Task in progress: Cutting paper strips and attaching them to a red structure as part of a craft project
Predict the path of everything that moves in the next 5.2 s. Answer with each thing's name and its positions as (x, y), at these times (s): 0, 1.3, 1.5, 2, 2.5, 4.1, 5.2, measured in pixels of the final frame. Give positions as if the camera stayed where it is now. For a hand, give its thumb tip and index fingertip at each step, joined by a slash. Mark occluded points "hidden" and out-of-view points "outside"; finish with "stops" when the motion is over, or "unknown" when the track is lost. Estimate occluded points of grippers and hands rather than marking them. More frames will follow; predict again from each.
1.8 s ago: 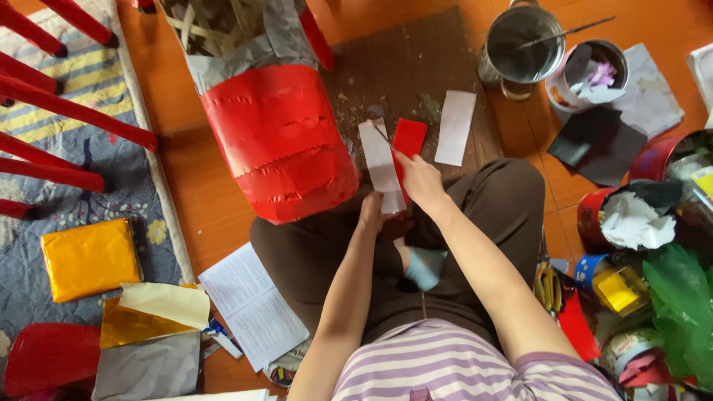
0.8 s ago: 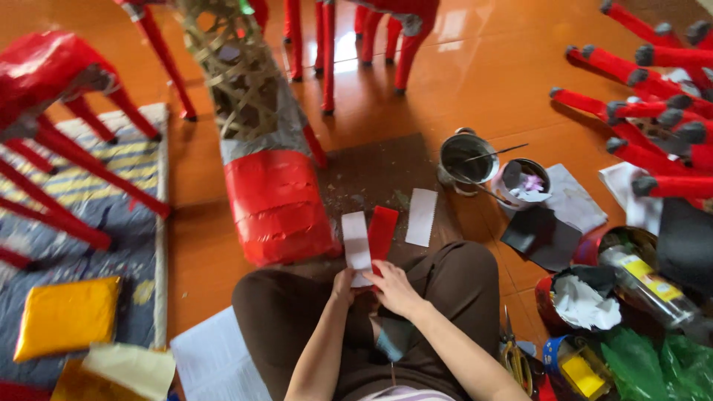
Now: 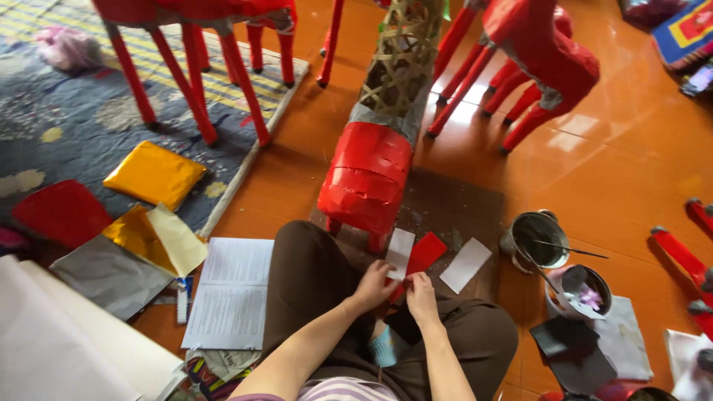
red paper strip with white back: (399, 254) (409, 275) (393, 260) (391, 117) (395, 127) (391, 122) (391, 122)
left hand: (399, 280)/(396, 269) (396, 271)/(399, 269) (363, 250)/(367, 246) (344, 93)/(344, 110) (352, 109)/(349, 125) (315, 158)/(320, 159) (386, 268)/(390, 270)
right hand: (407, 285)/(405, 282) (409, 280)/(408, 269) (418, 272)/(418, 264) (438, 126)/(430, 127) (433, 139)/(425, 138) (407, 210)/(406, 199) (382, 282)/(387, 270)

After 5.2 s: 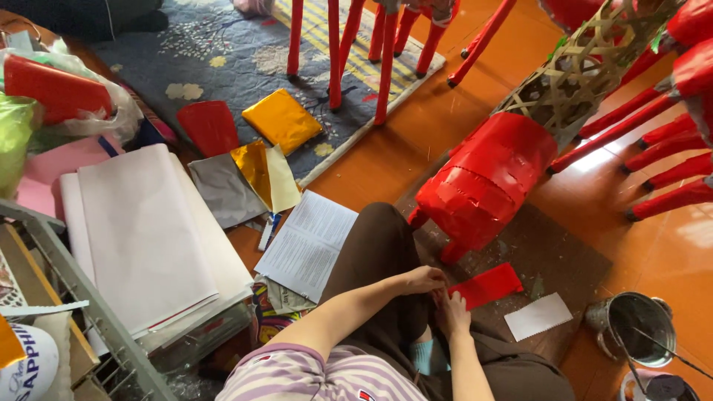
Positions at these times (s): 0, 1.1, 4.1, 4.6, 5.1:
thin glue brush: (629, 363) hidden hidden hidden (619, 332)
left hand: (445, 284)/(448, 287) (461, 288)/(468, 288) (448, 294)/(453, 290) (452, 291)/(458, 292) (451, 286)/(455, 284)
right hand: (434, 296)/(443, 287) (454, 302)/(458, 281) unknown

